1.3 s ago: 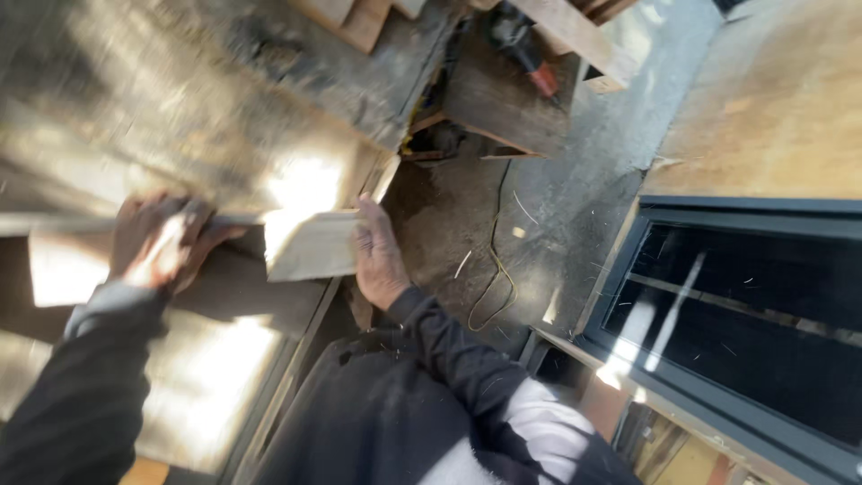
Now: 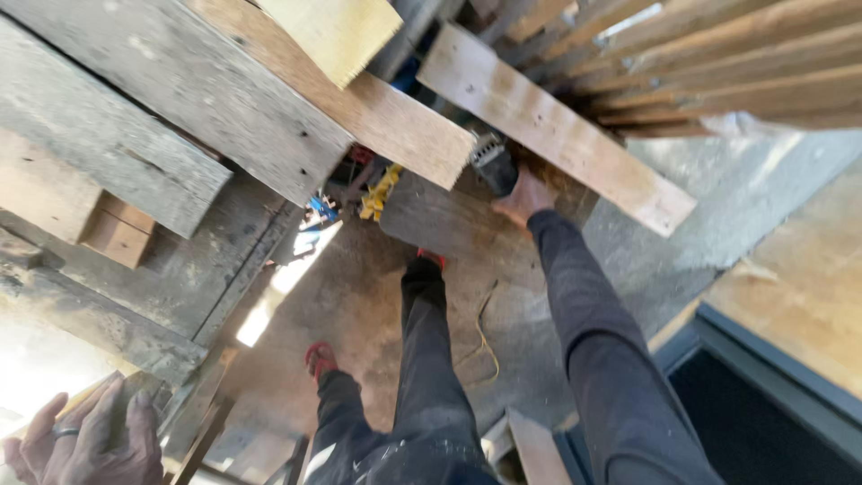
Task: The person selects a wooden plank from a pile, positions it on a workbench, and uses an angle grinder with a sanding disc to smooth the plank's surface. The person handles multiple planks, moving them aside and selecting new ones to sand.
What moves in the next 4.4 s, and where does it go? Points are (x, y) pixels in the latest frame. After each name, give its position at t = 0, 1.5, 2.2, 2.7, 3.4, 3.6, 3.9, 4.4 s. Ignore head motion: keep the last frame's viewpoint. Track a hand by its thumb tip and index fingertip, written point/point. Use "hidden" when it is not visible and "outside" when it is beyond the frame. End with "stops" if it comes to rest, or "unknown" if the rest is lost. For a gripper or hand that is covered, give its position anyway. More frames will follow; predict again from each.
angle grinder with green sanding disc: (497, 170) outside outside outside (269, 457) (259, 467) outside outside
wooden plank with three blocks: (47, 442) outside outside outside outside outside outside outside
left hand: (135, 415)/(118, 403) outside (84, 363)/(93, 358) (87, 398)/(93, 375) (95, 412)/(85, 377) (90, 416)/(79, 380) (86, 422)/(76, 392) (19, 425)/(17, 398)
right hand: (482, 202)/(512, 162) (234, 484)/(245, 450) outside outside outside/(303, 445) outside/(296, 452) outside outside/(270, 479)

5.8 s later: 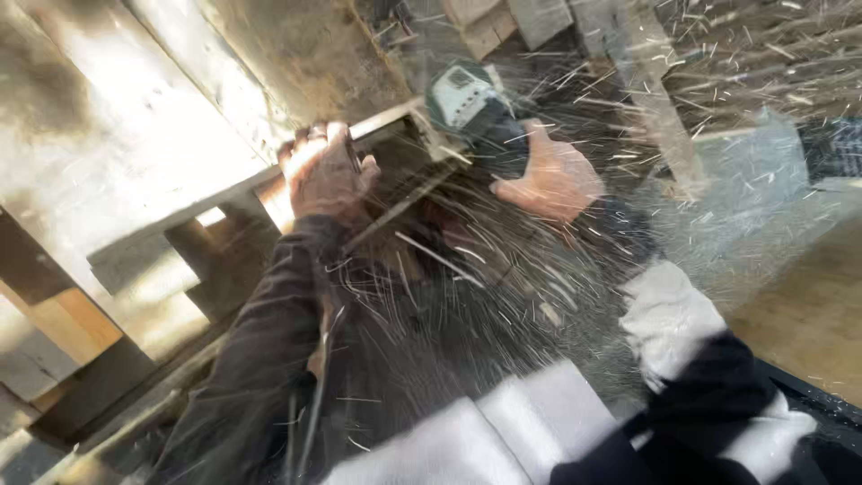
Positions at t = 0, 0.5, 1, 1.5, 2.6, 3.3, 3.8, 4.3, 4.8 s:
angle grinder with green sanding disc: (493, 129) (504, 179) (560, 161) (536, 156) (552, 93) (511, 109) (495, 147) (502, 175) (567, 132)
right hand: (499, 186)/(527, 123) (509, 230)/(535, 175) (551, 217)/(584, 170) (526, 207)/(549, 161) (556, 151)/(576, 115) (519, 161)/(544, 112) (508, 196)/(522, 132) (518, 223)/(533, 164) (561, 181)/(586, 129)

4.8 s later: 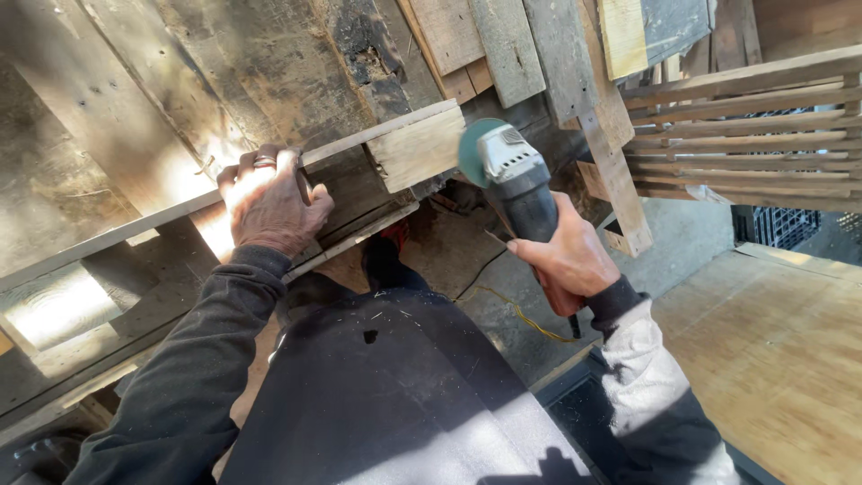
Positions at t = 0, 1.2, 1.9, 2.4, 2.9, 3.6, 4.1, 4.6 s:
angle grinder with green sanding disc: (525, 197) hidden (353, 243) (338, 238) (378, 239) (410, 219) (392, 238) (412, 236)
wooden plank with three blocks: (229, 205) (245, 160) (252, 173) (270, 167) (300, 176) (319, 184) stops
left hand: (324, 197)/(298, 160) (224, 122)/(234, 107) (164, 247)/(128, 186) (167, 286)/(136, 232) (206, 291)/(160, 236) (240, 329)/(190, 253) (245, 334)/(184, 257) (275, 314)/(191, 241)

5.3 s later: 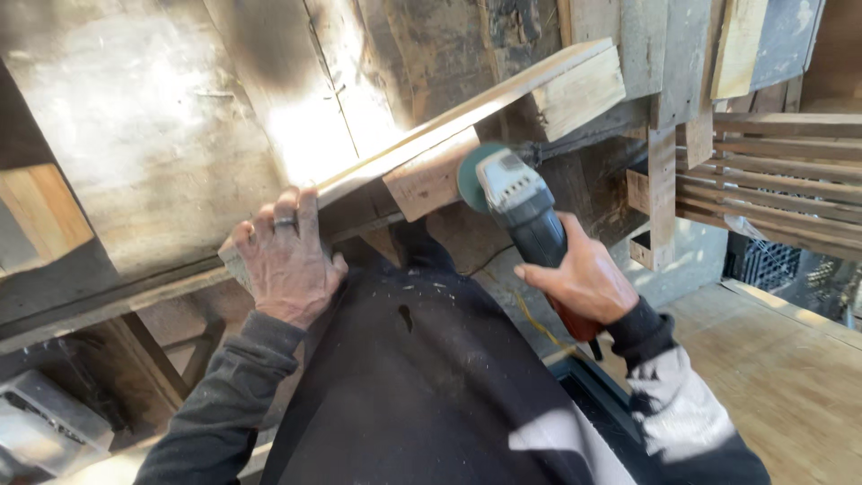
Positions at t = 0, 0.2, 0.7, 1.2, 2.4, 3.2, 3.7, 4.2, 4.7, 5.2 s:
angle grinder with green sanding disc: (531, 224) (528, 223) (509, 233) (530, 237) (525, 225) (539, 233) (557, 231) (466, 248) (509, 215) (481, 272)
left hand: (340, 264)/(307, 187) (339, 263)/(308, 191) (340, 264)/(309, 186) (338, 265)/(307, 187) (339, 266)/(307, 189) (308, 286)/(270, 212) (307, 285)/(268, 211) (305, 284)/(269, 210) (312, 288)/(260, 208) (308, 287)/(244, 224)
right hand: (520, 269)/(551, 215) (517, 269)/(548, 216) (500, 282)/(531, 224) (519, 282)/(548, 231) (516, 274)/(547, 218) (524, 280)/(559, 229) (536, 280)/(569, 229) (460, 293)/(488, 230) (488, 267)/(521, 213) (458, 320)/(494, 268)

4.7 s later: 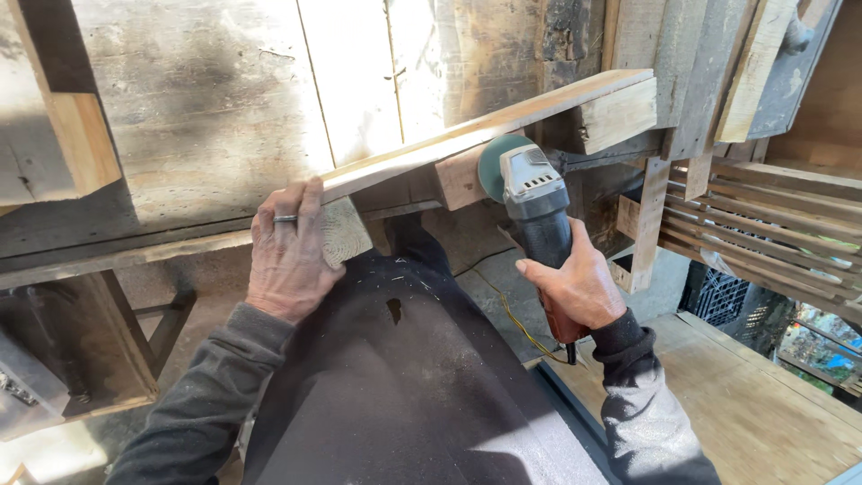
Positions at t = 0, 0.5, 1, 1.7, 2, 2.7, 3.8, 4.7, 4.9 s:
angle grinder with green sanding disc: (541, 221) (507, 272) (387, 295) (386, 304) (382, 307) (406, 305) (508, 269) (539, 306) (539, 311)
wooden plank with three blocks: (478, 151) (476, 151) (477, 151) (474, 146) (477, 144) (477, 144) (469, 165) (462, 152) (405, 112)
left hand: (338, 267)/(308, 179) (330, 266)/(283, 193) (332, 253)/(288, 188) (334, 255)/(288, 186) (266, 265)/(240, 222) (223, 327)/(234, 312) (365, 209)/(347, 164) (397, 169)/(417, 99) (375, 83)/(381, 55)
right hand: (517, 268)/(550, 221) (482, 314)/(518, 270) (393, 344)/(417, 274) (389, 352)/(415, 279) (378, 355)/(404, 281) (401, 357)/(426, 290) (493, 306)/(525, 263) (527, 328)/(531, 308) (527, 331)/(528, 315)

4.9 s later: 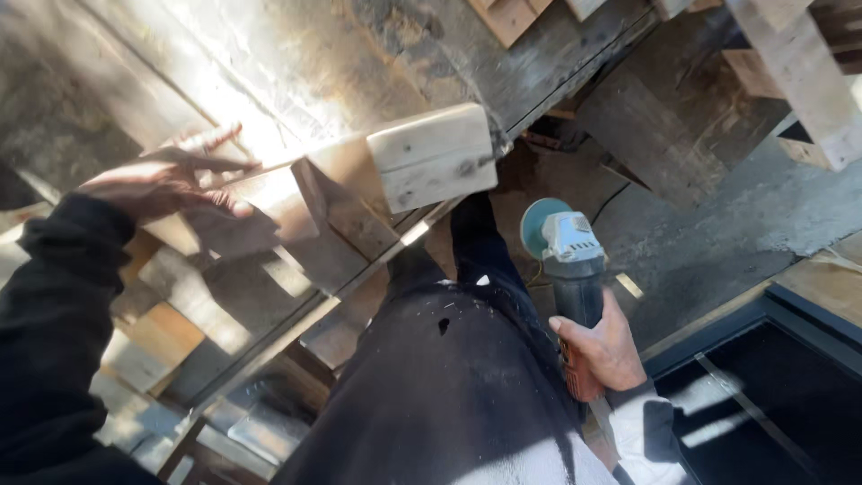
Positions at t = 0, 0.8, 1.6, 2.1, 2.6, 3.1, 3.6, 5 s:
angle grinder with green sanding disc: (576, 286) (558, 318) (564, 288) (559, 212) (519, 212) (470, 222) (457, 234) (487, 211)
wooden plank with three blocks: (263, 209) (272, 153) (283, 152) (299, 219) (289, 225) (281, 222) stops
left hand: (236, 198)/(257, 155) (298, 138)/(286, 84) (288, 167)/(285, 89) (325, 176)/(302, 157) (325, 182)/(318, 173) (319, 181)/(318, 176) (318, 184)/(317, 179) (313, 179)/(312, 177)
right hand: (556, 322)/(571, 293) (534, 354)/(551, 326) (539, 325)/(554, 299) (546, 273)/(574, 202) (509, 267)/(550, 188) (457, 285)/(508, 213) (443, 287)/(487, 211) (482, 260)/(523, 187)

